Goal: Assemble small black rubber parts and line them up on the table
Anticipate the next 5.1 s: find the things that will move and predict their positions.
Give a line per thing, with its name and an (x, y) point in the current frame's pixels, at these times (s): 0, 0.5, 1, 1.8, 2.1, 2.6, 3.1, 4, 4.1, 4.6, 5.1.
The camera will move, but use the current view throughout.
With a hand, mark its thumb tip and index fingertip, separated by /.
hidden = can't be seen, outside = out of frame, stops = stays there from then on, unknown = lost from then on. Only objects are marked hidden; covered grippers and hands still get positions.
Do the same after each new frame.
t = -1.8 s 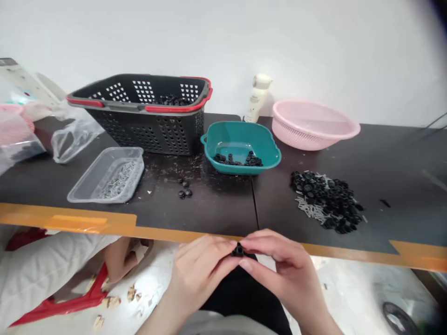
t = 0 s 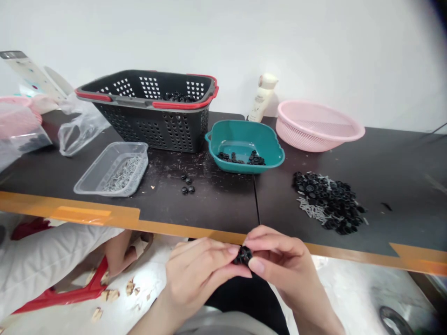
black rubber wheel assembly: (244, 255) (240, 260) (239, 263) (243, 266) (244, 264) (240, 265) (240, 260) (242, 262) (245, 268) (232, 250) (189, 190)
left hand: (248, 268)/(241, 265) (258, 284)/(241, 264) (264, 290)/(240, 249) (254, 282)/(240, 260) (262, 281)/(240, 258) (256, 289)/(249, 256) (257, 285)/(252, 254) (256, 276)/(250, 250) (260, 284)/(253, 255) (246, 268)/(240, 241) (188, 202)/(186, 198)
right hand: (246, 265)/(249, 249) (243, 268)/(246, 254) (247, 271)/(251, 244) (249, 276)/(246, 252) (250, 274)/(236, 261) (248, 273)/(230, 271) (246, 264)/(233, 268) (248, 269)/(235, 283) (250, 278)/(232, 275) (231, 247)/(225, 260) (273, 209)/(263, 204)

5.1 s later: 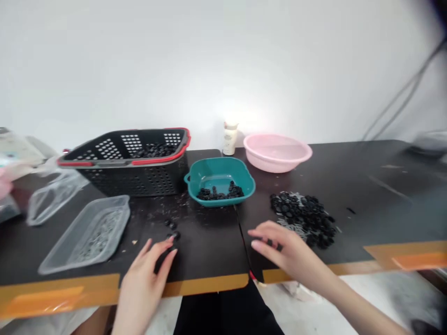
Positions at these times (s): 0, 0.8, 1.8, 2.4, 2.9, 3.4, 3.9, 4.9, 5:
black rubber wheel assembly: (175, 237) hidden (174, 246) stops
black rubber wheel assembly: hidden hidden hidden (218, 259) (215, 256) (213, 261) (216, 261) (224, 282) (223, 283)
left hand: (174, 253)/(173, 247) (186, 233)/(182, 227) (229, 174)/(223, 185) (223, 261)/(224, 258) (219, 260)/(219, 251) (225, 266)/(218, 261) (221, 263)/(223, 258) (232, 288)/(224, 284) (233, 290)/(225, 287)
right hand: (255, 241)/(247, 237) (269, 192)/(270, 189) (249, 230)/(247, 224) (278, 211)/(282, 210) (284, 209)/(286, 214) (284, 209)/(280, 214) (281, 207)/(277, 212) (231, 273)/(231, 281) (230, 277)/(230, 287)

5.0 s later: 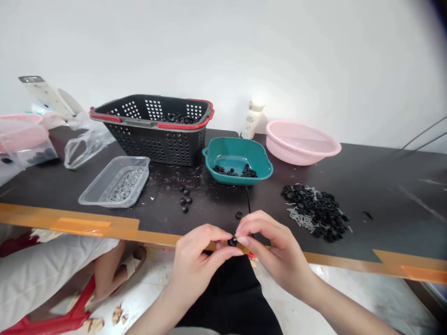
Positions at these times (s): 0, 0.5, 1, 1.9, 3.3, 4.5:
black rubber wheel assembly: (233, 241) (229, 245) (223, 238) (239, 238) (240, 249) (240, 251)
small black rubber disc: (238, 215) (238, 215) (239, 217) (242, 238) hidden hidden
left hand: (240, 248)/(233, 244) (238, 249)/(232, 252) (222, 240)/(232, 231) (240, 242)/(237, 239) (248, 256)/(244, 245) (248, 257)/(249, 240)
right hand: (239, 237)/(240, 244) (233, 245)/(232, 254) (240, 220)/(239, 214) (243, 246)/(240, 234) (246, 256)/(249, 247) (244, 248)/(261, 247)

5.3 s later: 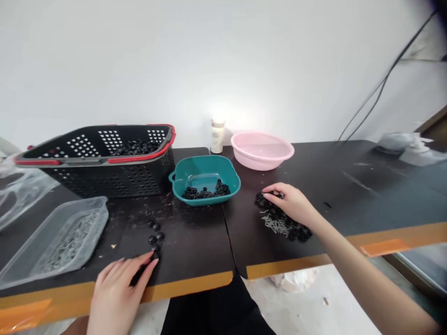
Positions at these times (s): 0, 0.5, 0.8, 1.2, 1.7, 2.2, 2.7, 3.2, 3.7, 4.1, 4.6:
black rubber wheel assembly: hidden hidden hidden hidden hidden hidden (194, 244) (186, 245) (187, 253) (200, 274) (186, 263)
small grey pin: hidden hidden hidden hidden hidden hidden (213, 233) (194, 242) (198, 259) (201, 273) (185, 260)
left hand: (152, 268)/(153, 261) (187, 194)/(186, 191) (201, 185)/(200, 181) (199, 185)/(198, 180) (199, 187)/(197, 182) (208, 181)/(206, 178) (195, 248)/(198, 241) (182, 245)/(193, 241) (187, 254)/(192, 241) (198, 271)/(204, 260) (182, 264)/(183, 260)
right hand: (266, 195)/(263, 195) (257, 200)/(257, 203) (256, 202)/(254, 203) (219, 247)/(210, 246) (259, 207)/(261, 206) (253, 207)/(248, 206) (214, 232)/(213, 236) (199, 241)/(196, 246) (198, 249)/(188, 253) (205, 283)/(196, 273) (214, 249)/(210, 244)

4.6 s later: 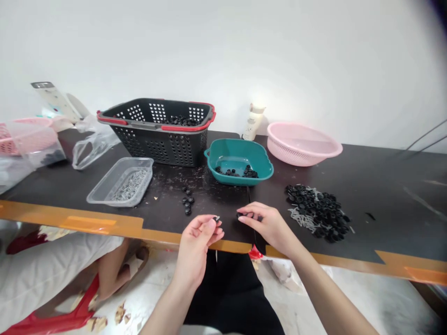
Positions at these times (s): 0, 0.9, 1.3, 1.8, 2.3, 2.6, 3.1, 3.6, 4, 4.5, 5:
black rubber wheel assembly: (217, 221) (232, 216) (233, 222) (230, 242) (230, 244) (234, 247) (233, 241) (233, 241) (235, 244) (241, 246) (244, 246)
left hand: (216, 219)/(214, 218) (232, 224)/(232, 218) (237, 227)/(228, 221) (244, 248)/(236, 230) (236, 243)/(232, 235) (249, 258)/(237, 238) (244, 249)/(240, 220) (234, 243)/(237, 235) (238, 247)/(239, 240) (241, 248)/(242, 239) (244, 247)/(246, 238)
right hand: (239, 219)/(236, 215) (239, 219)/(236, 210) (237, 222)/(231, 217) (232, 237)/(225, 241) (232, 249)/(229, 245) (236, 253)/(240, 241) (240, 240)/(241, 235) (240, 241)/(241, 239) (241, 248)/(242, 243) (248, 248)/(249, 244) (251, 245)/(254, 243)

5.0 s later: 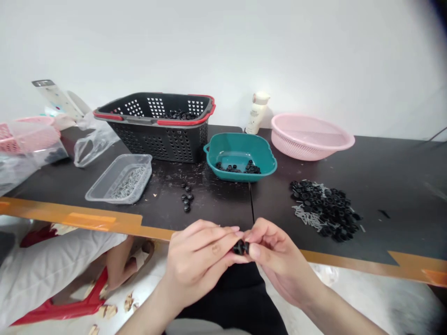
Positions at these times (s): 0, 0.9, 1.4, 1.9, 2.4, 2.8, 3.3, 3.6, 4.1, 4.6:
black rubber wheel assembly: (241, 248) (245, 252) (244, 262) (235, 250) (197, 221) (179, 207) stops
left hand: (240, 250)/(243, 240) (247, 255)/(250, 242) (249, 270)/(252, 251) (239, 256)/(246, 244) (184, 222)/(186, 227) (180, 210)/(178, 201) (222, 156)/(224, 155) (233, 161)/(231, 156) (244, 154)/(244, 149) (237, 223)/(235, 219)
right hand: (248, 248)/(252, 245) (250, 253)/(254, 249) (251, 269)/(257, 252) (236, 251)/(252, 243) (239, 225)/(237, 221) (241, 228)/(237, 224) (241, 228)/(237, 226) (246, 230)/(244, 232) (303, 185)/(302, 187) (286, 184)/(286, 188)

